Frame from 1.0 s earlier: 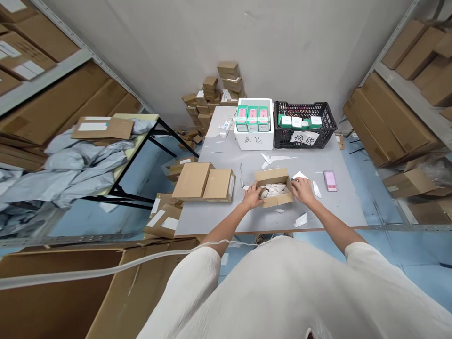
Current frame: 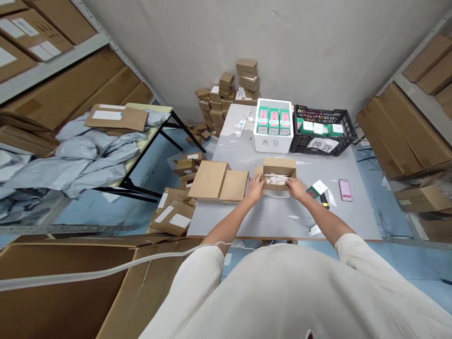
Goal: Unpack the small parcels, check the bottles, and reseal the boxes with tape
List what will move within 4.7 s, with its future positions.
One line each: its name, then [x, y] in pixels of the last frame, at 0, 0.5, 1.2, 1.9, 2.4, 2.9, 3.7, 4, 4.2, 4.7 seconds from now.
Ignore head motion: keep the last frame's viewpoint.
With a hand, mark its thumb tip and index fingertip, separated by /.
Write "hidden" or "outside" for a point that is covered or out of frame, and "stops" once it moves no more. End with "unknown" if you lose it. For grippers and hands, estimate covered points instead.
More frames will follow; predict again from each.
green and white product box: [316, 190] [316, 190] [313, 190] [308, 197] [305, 191] [304, 194] [299, 193] stops
left hand: [264, 187]/[267, 184] [259, 191]/[263, 181] [291, 193]/[297, 185] [306, 196]/[300, 189] [300, 188]/[295, 186] [301, 192]/[292, 185] [299, 200]/[293, 185] unknown
right hand: [287, 185]/[286, 187] [281, 179]/[279, 179] [311, 188]/[314, 183] [314, 184]/[316, 181] [307, 188]/[306, 189] [306, 190]/[308, 191] [297, 201]/[301, 187] [301, 202]/[300, 185] [300, 202]/[296, 191] [303, 186]/[302, 182]

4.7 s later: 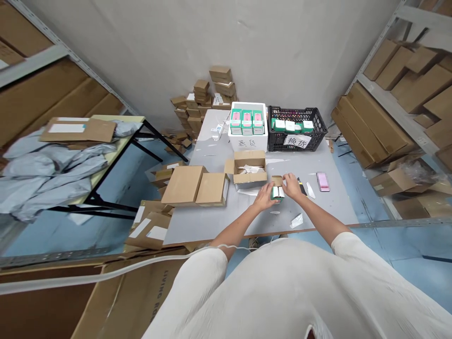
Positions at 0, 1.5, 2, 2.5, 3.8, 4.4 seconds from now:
pale blue bottle: hidden [273, 191] [278, 181] [275, 172] stops
left hand: [279, 202]/[275, 183] [273, 200]/[275, 186] [276, 199]/[274, 179] [278, 181]/[273, 175] [277, 177]/[272, 169] [276, 176]/[271, 168]
right hand: [282, 183]/[282, 179] [275, 195]/[274, 187] [280, 174]/[283, 167] [283, 165]/[284, 161] [278, 175]/[279, 174] [279, 174]/[279, 174]

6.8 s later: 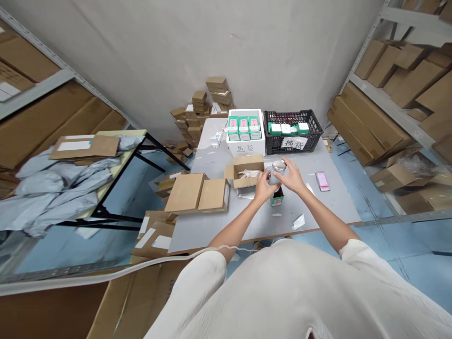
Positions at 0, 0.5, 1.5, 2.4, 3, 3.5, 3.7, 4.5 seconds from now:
pale blue bottle: [276, 171] [285, 170] [280, 184] [276, 194] hidden hidden hidden hidden
left hand: [279, 183]/[272, 172] [278, 189]/[275, 178] [276, 197]/[273, 191] [272, 198]/[271, 189] [273, 193]/[271, 186] [275, 197]/[273, 190] [275, 199]/[273, 190] [269, 205]/[274, 194]
right hand: [273, 172]/[279, 157] [284, 164]/[292, 154] [279, 186]/[279, 172] [277, 198]/[277, 191] [282, 192]/[281, 184] [281, 193]/[280, 188] [281, 195]/[280, 189] [281, 202]/[278, 195]

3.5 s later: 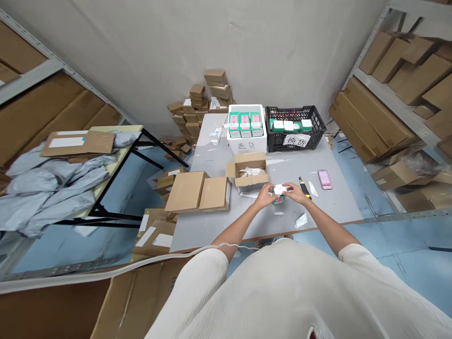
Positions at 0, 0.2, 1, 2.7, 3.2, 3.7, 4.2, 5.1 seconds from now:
green and white product box: [279, 193] [279, 193] [275, 196] [321, 115] [312, 123] stops
left hand: [278, 195]/[275, 188] [277, 197]/[275, 189] [271, 203]/[276, 192] [291, 186]/[294, 182] [290, 186]/[292, 182] [284, 184]/[287, 179] [258, 188]/[260, 180] unknown
right hand: [284, 192]/[282, 186] [283, 194]/[282, 187] [283, 200]/[280, 193] [318, 123]/[319, 118] [311, 134]/[309, 128] [303, 154]/[300, 149] [281, 176]/[278, 173] [275, 181]/[272, 178]

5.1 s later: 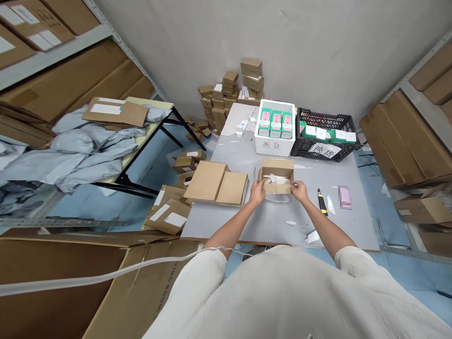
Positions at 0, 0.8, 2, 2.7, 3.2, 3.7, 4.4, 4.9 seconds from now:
open cardboard box with packing paper: [277, 178] [241, 163] hidden hidden hidden hidden hidden hidden
small taped cardboard parcel: [233, 187] [233, 187] [233, 187] [245, 188] [249, 190] [251, 194] [282, 199] [284, 197]
right hand: [291, 188]/[289, 183] [268, 172]/[264, 167] [235, 185]/[231, 179] [253, 202]/[250, 191] [260, 195]/[258, 186] [262, 189]/[264, 185] [296, 204]/[296, 202] [294, 192]/[300, 185]

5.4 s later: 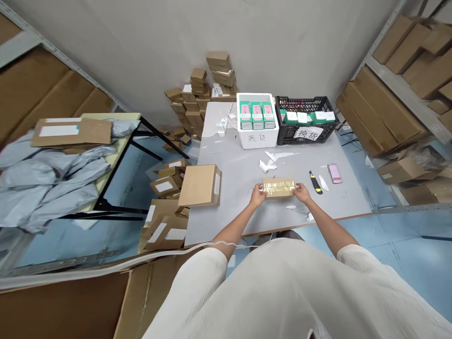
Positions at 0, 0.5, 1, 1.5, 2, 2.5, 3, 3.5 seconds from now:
small taped cardboard parcel: [279, 187] [280, 189] [280, 185] [279, 188] [283, 182] [284, 183] [272, 181] [260, 183]
left hand: [267, 192]/[262, 184] [270, 194]/[268, 179] [270, 192]/[268, 185] [271, 189]/[263, 178] [271, 184]/[267, 178] [273, 192]/[274, 183] [275, 183]/[271, 178] [251, 186]/[249, 180]
right hand: [293, 189]/[295, 184] [294, 192]/[292, 177] [292, 188]/[293, 184] [290, 185]/[293, 176] [296, 179]/[297, 175] [296, 185]/[295, 181] [281, 181]/[277, 179] [266, 185]/[267, 179]

